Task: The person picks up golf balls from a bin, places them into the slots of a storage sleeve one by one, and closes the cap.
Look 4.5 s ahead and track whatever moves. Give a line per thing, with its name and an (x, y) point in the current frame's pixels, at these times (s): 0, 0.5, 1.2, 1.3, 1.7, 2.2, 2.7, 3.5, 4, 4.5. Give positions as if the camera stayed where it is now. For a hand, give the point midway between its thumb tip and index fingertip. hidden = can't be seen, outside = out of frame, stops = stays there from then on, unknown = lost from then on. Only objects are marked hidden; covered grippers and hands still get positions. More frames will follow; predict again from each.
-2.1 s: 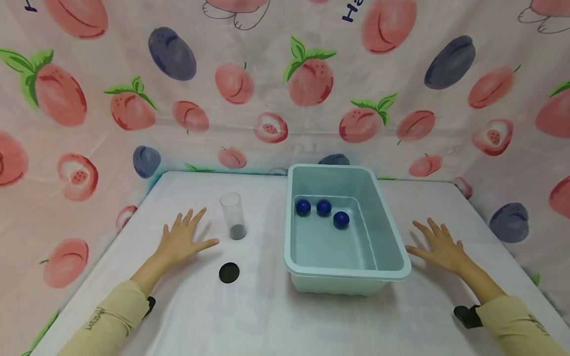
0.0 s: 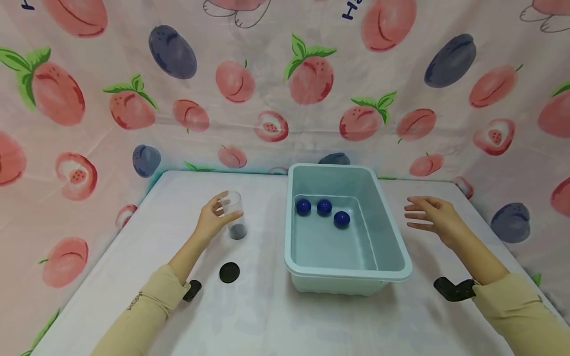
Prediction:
right hand: (410, 198) (404, 186) (376, 170) (371, 170) (355, 171) (338, 182) (336, 189) (339, 203) (339, 209) (337, 214)

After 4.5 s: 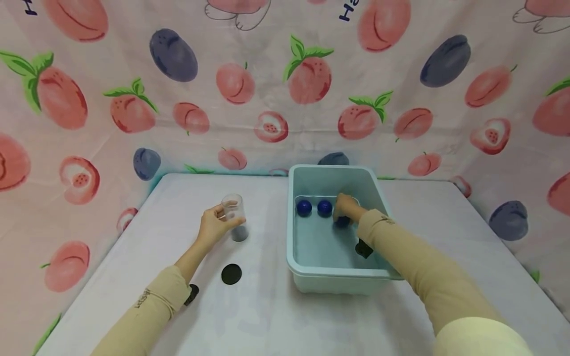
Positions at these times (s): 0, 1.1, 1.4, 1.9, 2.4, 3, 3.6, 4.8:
clear plastic sleeve: (236, 218) (237, 219) (238, 216) (245, 211) (250, 206) (257, 200) (262, 199) (266, 197)
blue golf ball: (342, 221) (337, 212) (327, 210) (323, 195) (316, 189) (314, 182) (305, 180) (257, 213)
left hand: (243, 211) (244, 213) (246, 209) (255, 201) (261, 199) (265, 195) (272, 190) (275, 188)
right hand: (338, 212) (334, 206) (327, 203) (322, 189) (317, 183) (315, 176) (310, 171) (308, 170)

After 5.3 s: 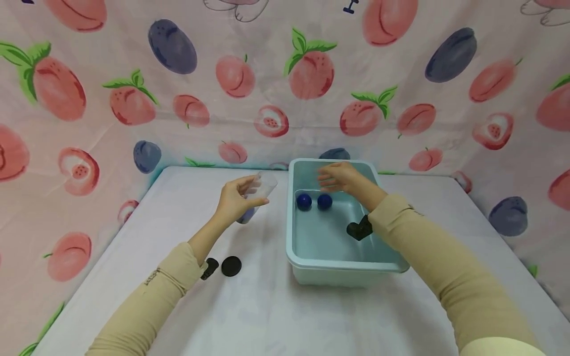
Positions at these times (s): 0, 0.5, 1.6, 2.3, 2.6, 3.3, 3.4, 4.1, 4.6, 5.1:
blue golf ball: (324, 202) (324, 202) (324, 202) (324, 204) (325, 204) (327, 204) (326, 202) (318, 192) (315, 182) (315, 178)
right hand: (320, 171) (328, 178) (331, 194) (325, 199) (325, 199) (328, 200) (327, 200) (318, 189) (317, 177) (318, 172)

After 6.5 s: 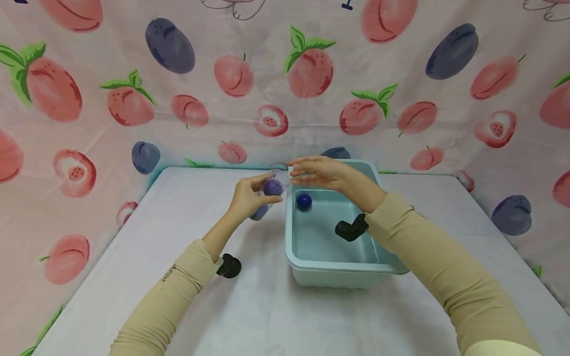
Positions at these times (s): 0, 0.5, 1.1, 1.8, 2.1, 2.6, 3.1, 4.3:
clear plastic sleeve: (270, 194) (266, 196) (262, 198) (261, 199) (261, 201) (257, 202) (258, 203) (266, 196)
blue golf ball: (259, 212) (256, 214) (253, 214) (251, 216) (251, 218) (248, 218) (248, 220) (256, 214)
blue golf ball: (273, 188) (264, 197) (261, 198) (259, 199) (258, 201) (255, 202) (256, 204) (264, 197)
blue golf ball: (304, 202) (304, 202) (304, 202) (304, 202) (304, 202) (303, 205) (303, 212) (312, 189)
left hand: (279, 185) (276, 186) (272, 187) (271, 190) (271, 192) (266, 191) (267, 193) (277, 187)
right hand: (293, 166) (295, 167) (303, 172) (307, 186) (308, 191) (306, 198) (302, 207) (314, 184)

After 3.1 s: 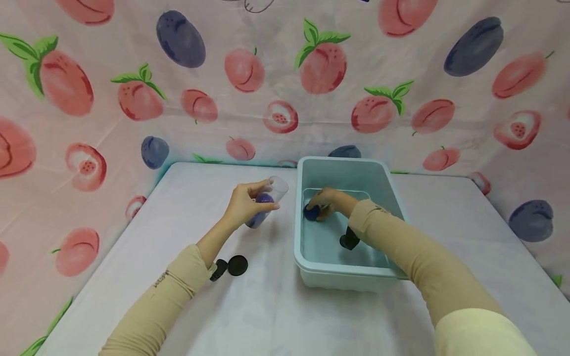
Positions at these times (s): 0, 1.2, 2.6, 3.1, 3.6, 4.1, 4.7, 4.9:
clear plastic sleeve: (266, 202) (275, 195) (280, 202) (276, 193) (274, 192) (266, 196) (241, 198) (233, 201)
blue golf ball: (256, 219) (265, 212) (269, 221) (266, 210) (263, 207) (258, 212) (236, 215) (229, 217)
blue golf ball: (265, 203) (273, 196) (277, 204) (274, 194) (271, 191) (265, 196) (240, 199) (232, 202)
blue golf ball: (312, 212) (322, 189) (322, 182) (304, 170) (282, 180) (273, 186) (243, 188) (234, 190)
left hand: (276, 191) (286, 185) (289, 192) (286, 184) (284, 181) (276, 187) (249, 188) (240, 189)
right hand: (310, 206) (324, 183) (319, 170) (306, 161) (297, 162) (297, 164) (287, 170) (282, 173)

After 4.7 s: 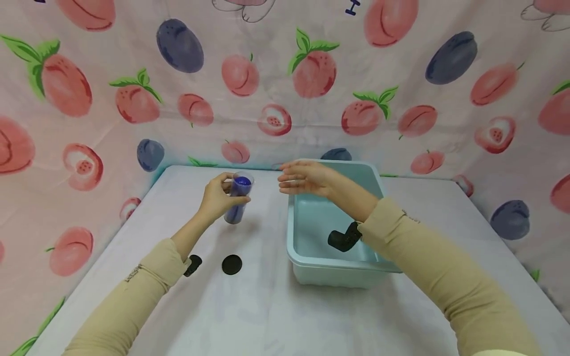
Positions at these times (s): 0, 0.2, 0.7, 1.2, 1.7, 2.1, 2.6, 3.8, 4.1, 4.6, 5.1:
clear plastic sleeve: (238, 198) (230, 200) (219, 204) (219, 201) (219, 200) (216, 204) stops
black round cap: (232, 264) (232, 264) (232, 264) (232, 264) (232, 264) (232, 264) (232, 264) (232, 263) (232, 257) (230, 242) (236, 234)
blue golf ball: (233, 215) (227, 216) (217, 219) (217, 215) (220, 215) (219, 220) stops
blue golf ball: (237, 199) (229, 201) (219, 204) (219, 202) (219, 201) (216, 205) stops
blue golf ball: (241, 186) (233, 188) (221, 191) (220, 189) (218, 187) (213, 191) (214, 197) stops
left hand: (246, 188) (237, 189) (226, 190) (227, 188) (224, 184) (220, 189) (221, 193) (219, 202) stops
right hand: (283, 170) (278, 172) (256, 189) (248, 199) (232, 229) (224, 247) (231, 253) (235, 263) (235, 257) (233, 239) (235, 232)

